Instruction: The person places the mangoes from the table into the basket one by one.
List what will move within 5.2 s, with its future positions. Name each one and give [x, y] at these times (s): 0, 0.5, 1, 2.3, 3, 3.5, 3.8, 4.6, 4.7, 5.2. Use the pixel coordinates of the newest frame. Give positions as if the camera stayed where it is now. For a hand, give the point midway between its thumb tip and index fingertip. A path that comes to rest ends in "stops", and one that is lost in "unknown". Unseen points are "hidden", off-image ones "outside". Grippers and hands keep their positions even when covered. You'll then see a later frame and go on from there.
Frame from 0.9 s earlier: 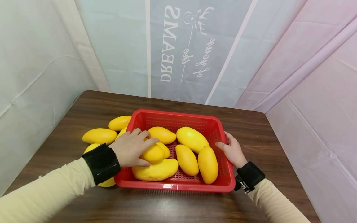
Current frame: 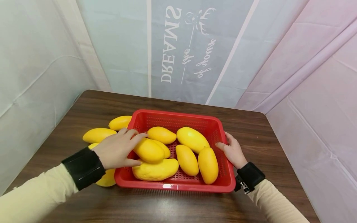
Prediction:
large long yellow mango: [101, 165] [101, 165] [101, 165] [101, 165] [103, 168] [104, 173] [104, 173] [97, 153] [101, 148] [123, 129]
left hand: [145, 152] [130, 155] [121, 158] [111, 177] [106, 176] [103, 177] [102, 175] [98, 156] [101, 151] [123, 133]

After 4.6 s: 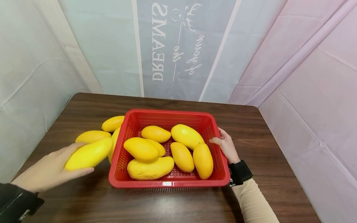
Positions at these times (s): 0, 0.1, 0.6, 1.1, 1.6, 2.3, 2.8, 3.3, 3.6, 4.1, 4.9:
large long yellow mango: [89, 155] [92, 150] [113, 129] [141, 119] [152, 121] [153, 126] [153, 128] stops
left hand: [91, 158] [94, 153] [115, 133] [141, 122] [152, 123] [155, 128] [155, 130] [154, 128] [148, 123] [132, 121] [114, 126]

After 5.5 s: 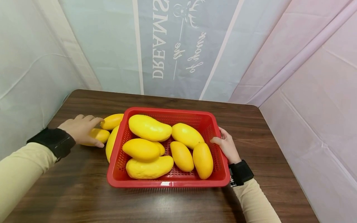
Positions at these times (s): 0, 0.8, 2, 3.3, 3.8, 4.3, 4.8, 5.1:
left hand: [104, 134] [103, 140] [102, 144] [102, 143] [102, 143] [101, 141] [100, 137] [101, 135]

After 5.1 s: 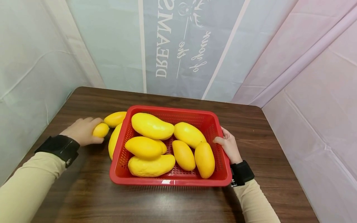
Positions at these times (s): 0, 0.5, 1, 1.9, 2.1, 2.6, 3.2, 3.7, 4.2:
yellow mango: [97, 131] [97, 126] [101, 124] [110, 121] [113, 122] [118, 122] [130, 124] [143, 130] [155, 137]
left hand: [104, 132] [103, 129] [108, 126] [114, 124] [117, 124] [124, 124] [136, 126] [148, 132] [161, 139]

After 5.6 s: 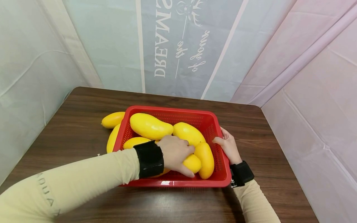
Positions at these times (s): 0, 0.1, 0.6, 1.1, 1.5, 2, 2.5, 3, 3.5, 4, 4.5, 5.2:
yellow mango: [187, 163] [188, 165] [189, 168] [187, 169] [186, 169] [183, 169] stops
left hand: [194, 167] [194, 169] [194, 173] [194, 174] [193, 174] [191, 163] [177, 146] [165, 131] [146, 116] [126, 108] [119, 111] [120, 113]

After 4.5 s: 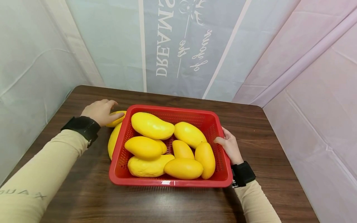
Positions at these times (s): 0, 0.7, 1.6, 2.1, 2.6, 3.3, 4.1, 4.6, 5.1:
yellow mango: [116, 119] [118, 117] [119, 117] [119, 116] [119, 112] [114, 97] [141, 97] [156, 111] [174, 134]
left hand: [120, 110] [121, 112] [122, 113] [122, 116] [121, 110] [116, 98] [144, 99] [160, 113] [178, 136]

